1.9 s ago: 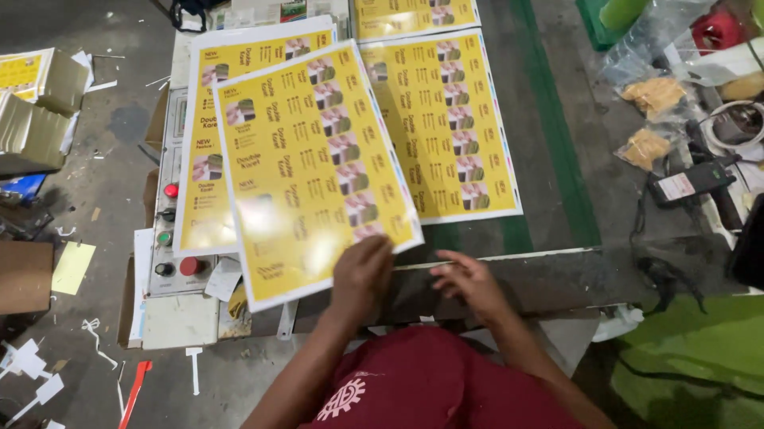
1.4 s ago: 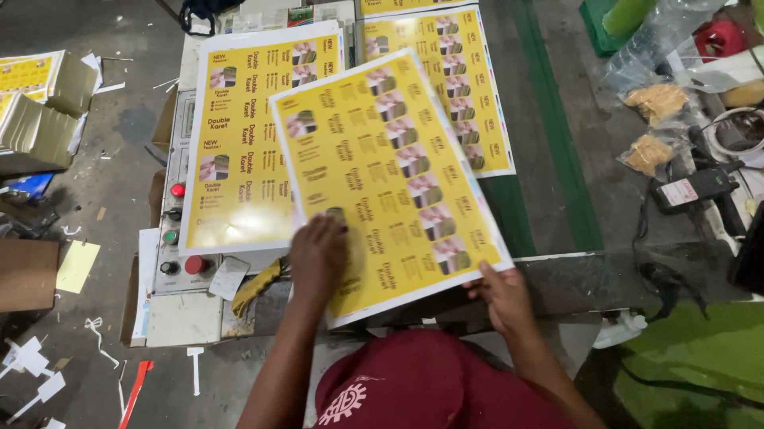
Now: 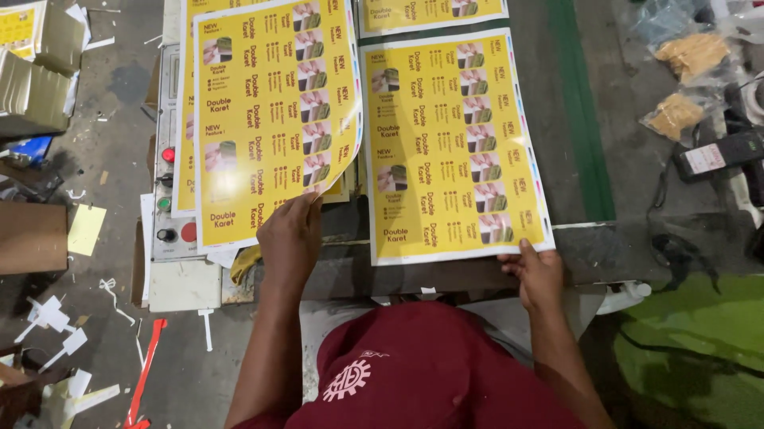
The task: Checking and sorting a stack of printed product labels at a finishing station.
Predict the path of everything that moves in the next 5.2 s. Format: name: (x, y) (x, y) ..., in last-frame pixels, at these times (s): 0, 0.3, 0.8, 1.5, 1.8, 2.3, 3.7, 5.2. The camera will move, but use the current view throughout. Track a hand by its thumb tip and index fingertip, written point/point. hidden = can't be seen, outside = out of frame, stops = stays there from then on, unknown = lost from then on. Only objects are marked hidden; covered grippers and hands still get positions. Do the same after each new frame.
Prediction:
yellow printed label sheet: (456, 145) (450, 111) (435, 15) (435, 15) (435, 15) (435, 15) hidden hidden
yellow printed label sheet: (275, 122) (270, 119) (328, 150) (445, 161) (477, 173) (458, 153) (471, 53) (471, 53)
yellow printed label sheet: hidden hidden (225, 90) (225, 90) (261, 104) (259, 110) (419, 159) (447, 120)
yellow printed label sheet: hidden hidden hidden hidden hidden hidden (248, 107) (265, 124)
left hand: (319, 200)/(317, 195) (312, 199)/(312, 192) (407, 241)/(408, 230) (340, 221)/(308, 185) (312, 206)/(309, 198) (306, 201)/(305, 199) (336, 232)/(320, 199) (317, 206)/(314, 207)
right hand: (526, 243)/(523, 240) (521, 200)/(520, 195) (429, 248)/(425, 233) (538, 245)/(537, 241) (556, 263)/(554, 265) (529, 253)/(529, 248) (531, 251)/(527, 246) (520, 217)/(517, 212)

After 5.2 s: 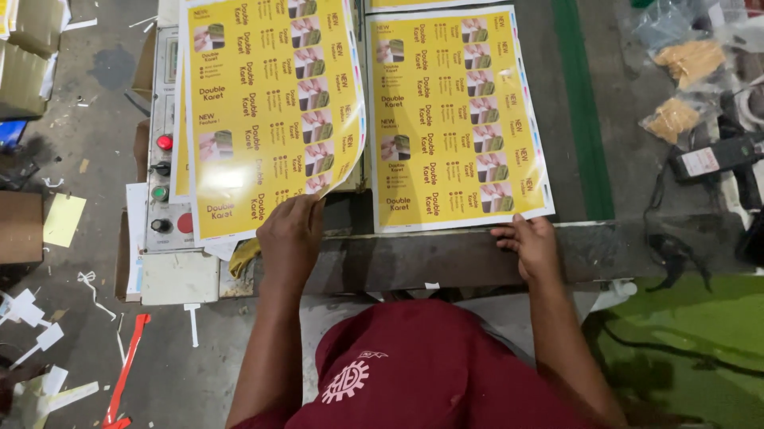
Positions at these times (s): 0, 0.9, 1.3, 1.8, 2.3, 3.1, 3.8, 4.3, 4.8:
yellow printed label sheet: (460, 117) (461, 9) (461, 9) (461, 9) (461, 9) hidden hidden hidden hidden
yellow printed label sheet: (272, 113) (330, 141) (404, 146) (486, 169) (463, 130) (454, 16) stops
yellow printed label sheet: hidden (215, 56) (215, 56) (282, 85) (291, 92) (363, 153) (448, 164) (478, 160) (464, 123)
yellow printed label sheet: hidden hidden hidden hidden hidden (256, 79) (256, 79) (285, 83) (293, 98)
left hand: (322, 200)/(319, 201) (420, 240)/(419, 232) (346, 193)/(348, 181) (319, 199)/(319, 184) (317, 186)/(314, 185) (422, 241)/(421, 233) (346, 206)/(312, 170) (299, 165)/(298, 162) (324, 191)/(323, 190)
right hand: (518, 217)/(515, 212) (425, 240)/(422, 225) (506, 230)/(502, 224) (559, 268)/(555, 266) (517, 232)/(514, 229) (439, 251)/(435, 232) (546, 257)/(543, 252) (550, 265)/(547, 262) (526, 226)/(525, 218)

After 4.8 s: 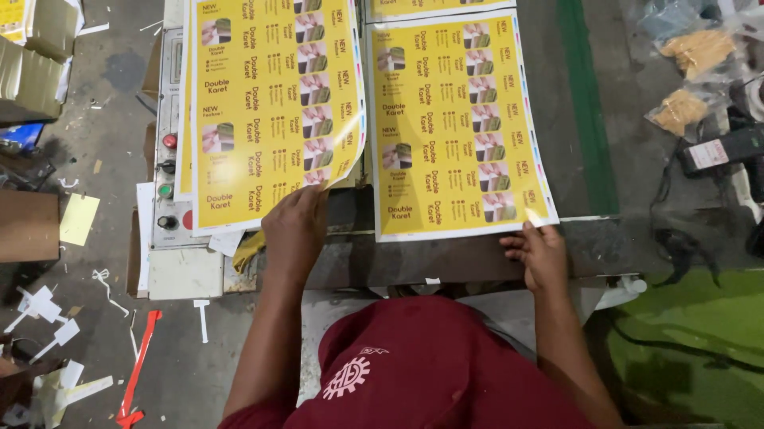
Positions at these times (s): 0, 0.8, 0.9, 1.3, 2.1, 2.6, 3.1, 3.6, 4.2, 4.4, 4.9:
yellow printed label sheet: (460, 123) (471, 56) (471, 56) (471, 56) (471, 56) hidden hidden hidden hidden hidden hidden
yellow printed label sheet: (277, 105) (358, 150) (371, 143) (444, 157) (471, 166) (457, 124) (437, 32) stops
yellow printed label sheet: hidden (236, 94) (236, 94) (236, 94) (274, 109) (277, 120) (308, 129) (390, 153) (476, 164) (478, 161) (461, 132)
yellow printed label sheet: hidden hidden hidden hidden hidden hidden (218, 91) (218, 91) (266, 95) (269, 93) (288, 120)
left hand: (323, 192)/(323, 191) (439, 252)/(435, 233) (406, 231)/(405, 221) (335, 194)/(309, 169) (322, 187)/(313, 198) (327, 197)/(326, 199) (388, 228)/(390, 220) (380, 206)/(378, 193) (323, 189)/(319, 173) (297, 160)/(298, 157) (327, 193)/(328, 195)
right hand: (528, 225)/(527, 217) (457, 237)/(447, 232) (475, 237)/(467, 231) (552, 251)/(547, 244) (553, 271)/(548, 265) (522, 216)/(518, 213) (477, 238)/(473, 225) (501, 237)/(496, 233) (565, 259)/(560, 260) (560, 264)/(555, 264) (524, 236)/(521, 232)

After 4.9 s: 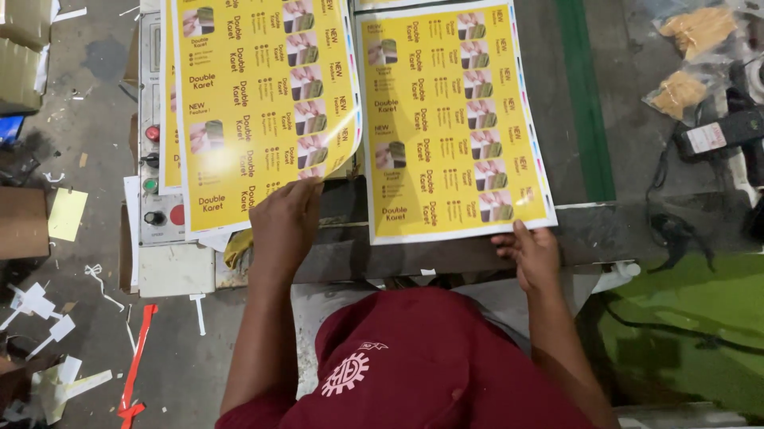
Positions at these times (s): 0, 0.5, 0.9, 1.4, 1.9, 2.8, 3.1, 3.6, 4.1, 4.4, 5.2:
yellow printed label sheet: (454, 122) (456, 62) (456, 62) (456, 62) (456, 62) hidden hidden hidden hidden hidden hidden
yellow printed label sheet: (269, 113) (276, 118) (339, 146) (447, 143) (479, 154) (454, 76) (454, 76) (454, 76) (454, 76) (454, 76) hidden
yellow printed label sheet: hidden (181, 88) (181, 88) (181, 88) (252, 74) (260, 111) (312, 147) (393, 148) (476, 154) (477, 152) (453, 100)
yellow printed label sheet: hidden hidden hidden hidden hidden hidden (194, 86) (194, 86) (248, 81) (250, 80) (241, 81)
left hand: (318, 186)/(319, 187) (361, 211)/(361, 207) (450, 247)/(441, 233) (322, 184)/(304, 151) (291, 163)/(295, 162) (328, 198)/(330, 195) (422, 228)/(418, 226) (354, 184)/(352, 175) (312, 182)/(305, 157) (272, 143)/(272, 141) (250, 153)/(250, 154)
right hand: (520, 224)/(517, 219) (492, 226)/(488, 212) (448, 228)/(441, 222) (544, 235)/(540, 231) (556, 254)/(551, 254) (526, 206)/(531, 193) (455, 238)/(450, 222) (516, 226)/(510, 220) (563, 251)/(559, 247) (560, 256)/(554, 251) (521, 206)/(522, 194)

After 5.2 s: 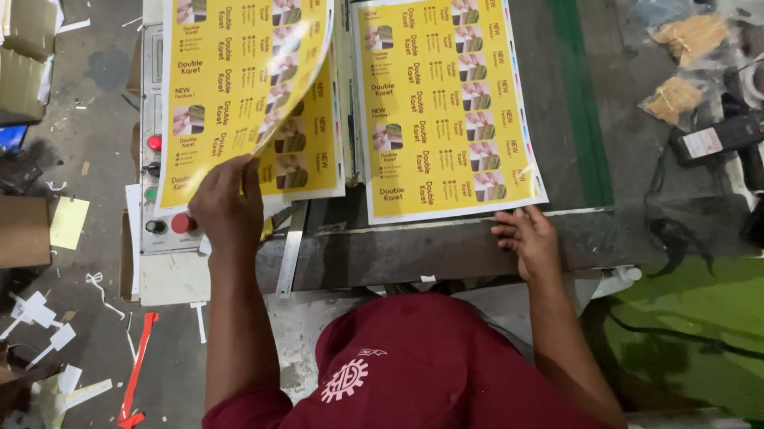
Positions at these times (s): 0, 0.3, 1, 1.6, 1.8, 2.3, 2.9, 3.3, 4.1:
yellow printed label sheet: (448, 107) (452, 26) (452, 26) (452, 26) (452, 26) (452, 26) (452, 26) (452, 26) hidden
yellow printed label sheet: (245, 89) (282, 122) (424, 151) (478, 158) (461, 161) (446, 122) (375, 53) stops
yellow printed label sheet: (304, 137) (304, 137) (304, 137) (264, 107) (266, 115) (267, 115) (339, 156) (447, 142) (497, 160)
yellow printed label sheet: hidden hidden hidden hidden hidden hidden (138, 88) (138, 88) (187, 133)
left hand: (252, 160)/(252, 161) (353, 211)/(353, 201) (325, 223)/(313, 184) (300, 180)/(298, 178) (310, 188)/(307, 189) (308, 188)/(307, 186) (430, 245)/(427, 226) (330, 176)/(304, 144) (278, 154)/(277, 159)
right hand: (520, 212)/(521, 200) (475, 237)/(471, 221) (530, 241)/(527, 236) (559, 262)/(554, 261) (546, 262)/(541, 262) (525, 225)/(526, 215) (448, 227)/(440, 220) (543, 243)/(537, 234) (569, 280)/(568, 269)

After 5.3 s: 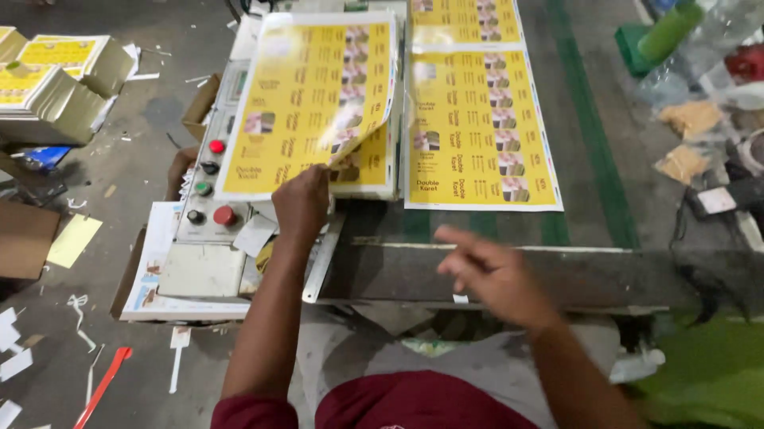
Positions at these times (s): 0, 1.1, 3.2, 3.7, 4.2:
yellow printed label sheet: (310, 105) (523, 243) (472, 76) stops
yellow printed label sheet: (368, 164) (368, 164) (459, 169) (515, 205) (515, 231)
left hand: (324, 173)/(322, 174) (345, 214)/(330, 186) unknown
right hand: (452, 266)/(440, 233) (605, 350)/(603, 336) (529, 280)/(520, 274) (583, 317)/(576, 307) (578, 347)/(573, 334)

